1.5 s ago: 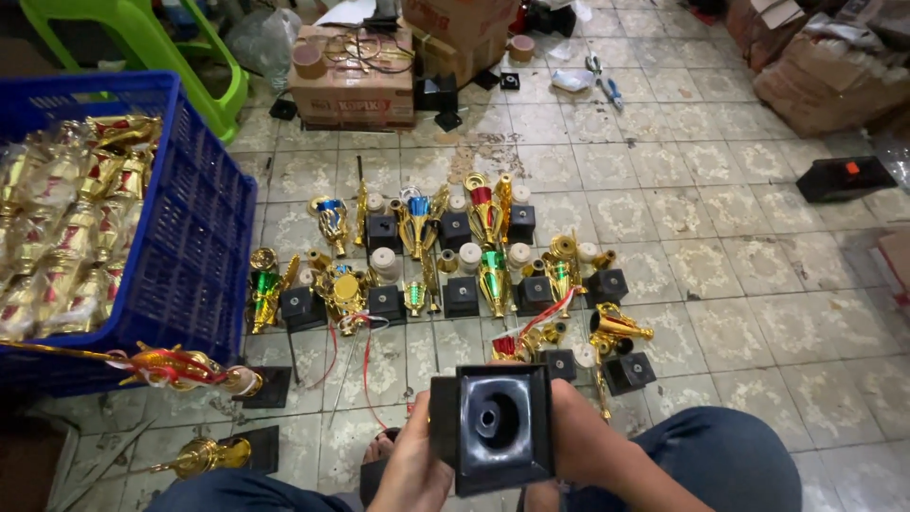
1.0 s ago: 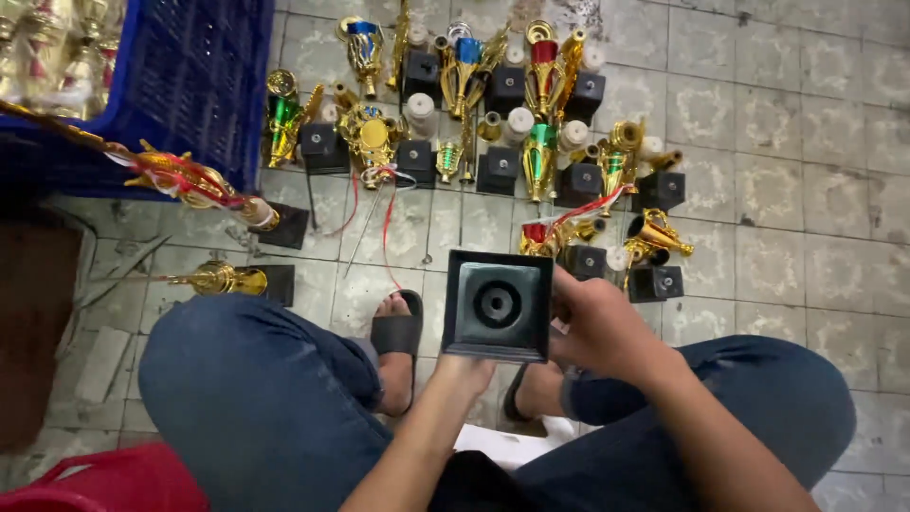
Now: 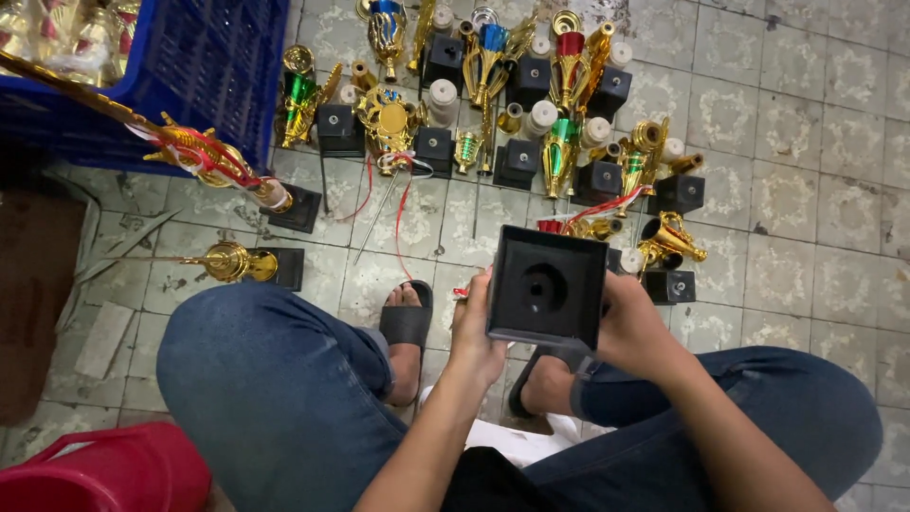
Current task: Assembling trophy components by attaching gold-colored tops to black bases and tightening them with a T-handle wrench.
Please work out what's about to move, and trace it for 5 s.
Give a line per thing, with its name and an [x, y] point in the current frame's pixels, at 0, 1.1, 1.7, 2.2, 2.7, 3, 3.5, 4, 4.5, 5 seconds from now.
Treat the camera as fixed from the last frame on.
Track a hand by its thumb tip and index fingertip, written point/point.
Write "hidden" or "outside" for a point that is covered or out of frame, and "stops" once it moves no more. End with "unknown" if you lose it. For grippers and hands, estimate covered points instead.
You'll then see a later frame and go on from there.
black square trophy base: [547, 289] [544, 275] [540, 268] [521, 268] [535, 264] [532, 261] [559, 281] [552, 283] [554, 284] [569, 285]
gold trophy top with ribbon: hidden hidden hidden hidden hidden hidden hidden [472, 311] [472, 302] [484, 295]
left hand: [494, 268]/[501, 286] [486, 263]/[497, 287] [520, 304]/[515, 275] [491, 282]/[496, 273] [498, 280]/[505, 270] [489, 278]/[502, 271] [503, 280]/[514, 279] [494, 281]/[501, 281] [498, 281]/[495, 283] [514, 276]/[497, 281]
right hand: [547, 334]/[557, 309] [539, 336]/[550, 304] [538, 333]/[546, 285] [636, 257]/[595, 257] [679, 217]/[667, 210] [607, 255]/[599, 250] [608, 273]/[604, 265] [585, 281]/[586, 280] [585, 284]/[585, 283] [594, 289]/[580, 281]

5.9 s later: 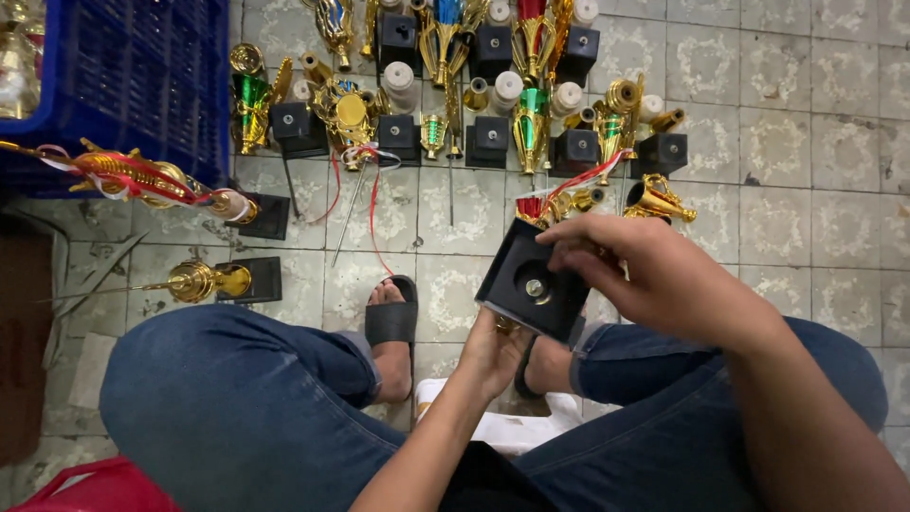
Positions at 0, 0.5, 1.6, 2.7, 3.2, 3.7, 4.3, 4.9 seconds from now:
black square trophy base: [535, 283] [545, 281] [533, 270] [521, 261] [552, 252] [614, 225] [618, 235] [612, 243]
gold trophy top with ribbon: hidden hidden [459, 297] [434, 296] [429, 287] [420, 186] [470, 104] [432, 113]
left hand: [493, 291]/[508, 289] [492, 288]/[505, 290] [481, 279]/[469, 290] [468, 267]/[426, 282] [469, 269]/[406, 282] [564, 212]/[454, 168] [635, 223]/[602, 144] [623, 239]/[557, 154]
right hand: [570, 268]/[541, 246] [562, 275]/[545, 263] [563, 288]/[538, 265] [542, 273]/[542, 264] [571, 255]/[562, 245] [605, 233]/[607, 243] [585, 228]/[582, 241] [577, 239]/[567, 247]

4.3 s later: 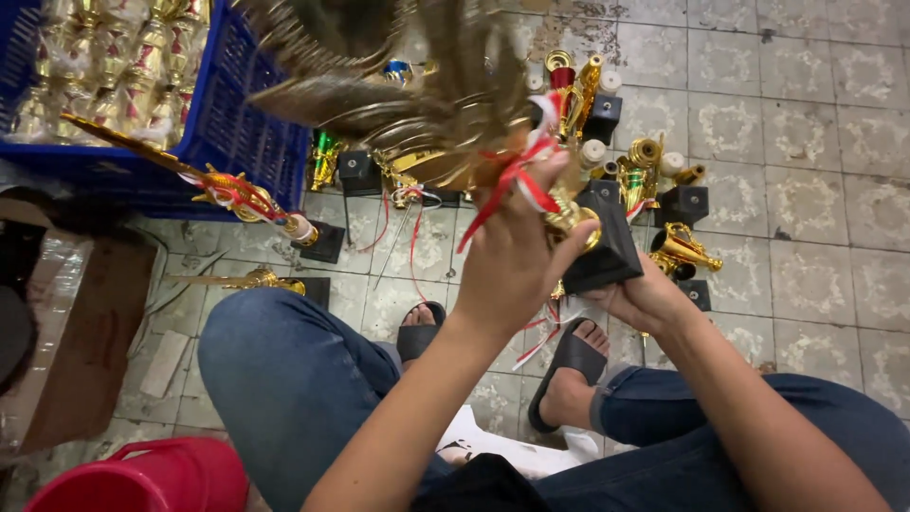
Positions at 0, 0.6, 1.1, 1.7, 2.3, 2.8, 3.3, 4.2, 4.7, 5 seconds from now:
black square trophy base: [600, 239] [595, 245] [563, 258] [566, 277] [578, 303] [561, 305] [534, 300] [541, 297] stops
gold trophy top with ribbon: [476, 128] [450, 132] [406, 254] [478, 280] hidden hidden hidden hidden hidden hidden
small metal nut: hidden hidden hidden [568, 262] [572, 282] [559, 306] [537, 301] [523, 276] stops
left hand: [603, 221]/[563, 152] [591, 230]/[534, 160] [497, 247]/[408, 238] [510, 260]/[493, 266] [534, 285]/[531, 295] [530, 297]/[542, 295] [527, 293]/[539, 291] [518, 291]/[530, 289] stops
right hand: [584, 243]/[581, 254] [576, 251]/[568, 258] [573, 253]/[566, 260] [580, 262]/[576, 259] [577, 278]/[573, 275] [620, 279]/[583, 261] [573, 269]/[570, 258] [532, 277]/[521, 274] stops

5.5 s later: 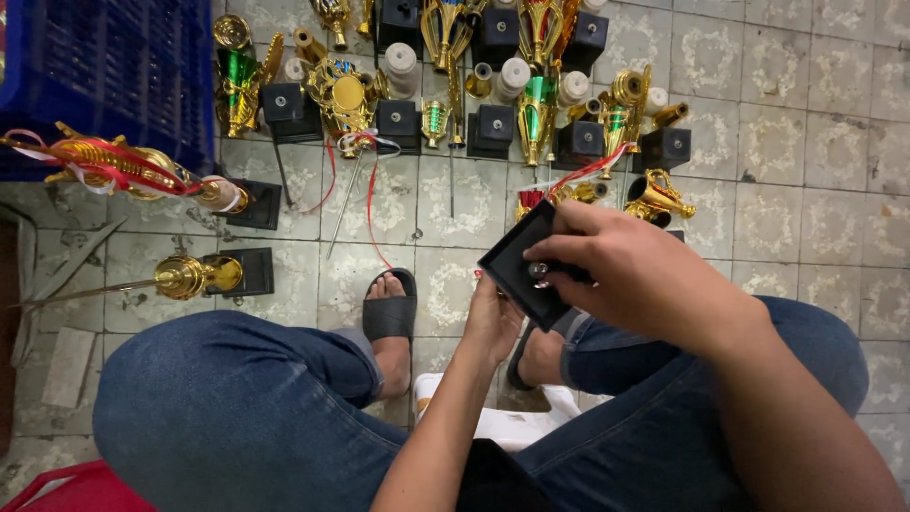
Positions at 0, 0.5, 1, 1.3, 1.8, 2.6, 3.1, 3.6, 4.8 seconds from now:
black square trophy base: [532, 265] [525, 272] [483, 269] [479, 264] [501, 270] [523, 259] [496, 243] [502, 247] [517, 256]
small metal nut: [537, 269] [524, 274] [490, 272] [485, 269] [503, 276] [518, 263] [494, 247] [503, 253] hidden
black T-handle wrench: hidden hidden [615, 425] [607, 422] [761, 403] outside [772, 130] [754, 132] [688, 168]
left hand: [498, 261]/[513, 258] [494, 268]/[498, 266] [503, 273]/[505, 266] [501, 265]/[504, 262] [498, 278]/[497, 268] [469, 259]/[489, 256] [462, 256]/[472, 257] [469, 256]/[479, 257] [478, 260]/[490, 265]
right hand: [555, 282]/[534, 258] [909, 228]/[872, 235] [599, 420]/[620, 438] [583, 422]/[600, 431] [751, 407]/[733, 407] outside [666, 183]/[667, 171] [648, 186]/[655, 174] [585, 227]/[608, 203]

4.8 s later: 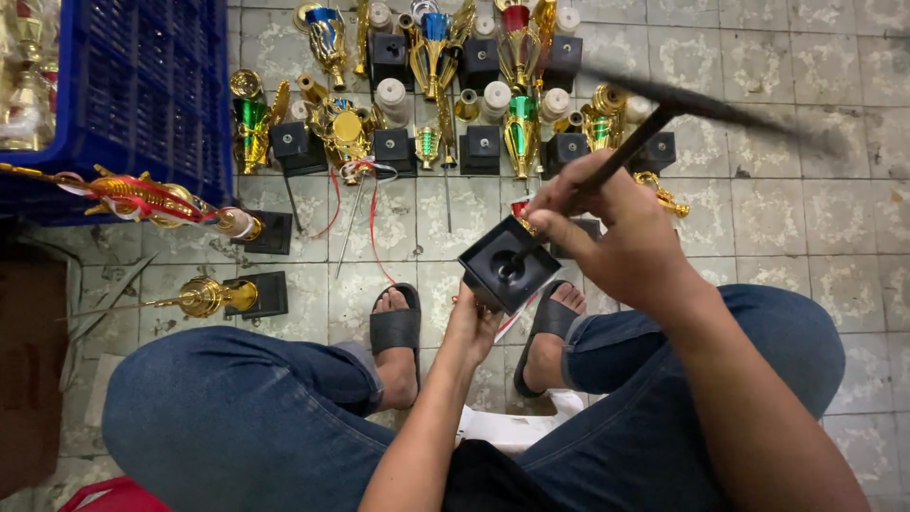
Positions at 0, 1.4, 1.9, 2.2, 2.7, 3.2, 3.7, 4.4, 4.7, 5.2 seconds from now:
black square trophy base: [509, 266] [522, 281] [522, 280] [520, 280] [524, 284] [524, 281] [525, 282] [519, 281] stops
black T-handle wrench: [614, 162] [613, 172] [629, 189] [607, 165] [608, 194] [607, 171] [618, 171] [631, 183] [597, 200] [610, 177]
left hand: [472, 272]/[485, 276] [486, 279]/[496, 284] [487, 279]/[496, 282] [486, 280]/[497, 285] [487, 281]/[496, 284] [489, 280]/[497, 281] [488, 280]/[495, 285] [488, 281]/[496, 284] [488, 282]/[495, 283] [494, 280]/[504, 283]
right hand: [534, 222]/[550, 199] [547, 238]/[555, 226] [549, 235]/[562, 204] [562, 233]/[566, 191] [549, 241]/[571, 221] [557, 229]/[577, 211] [559, 231]/[582, 202] [576, 239]/[574, 200] [554, 229]/[577, 219] [561, 232]/[568, 203]

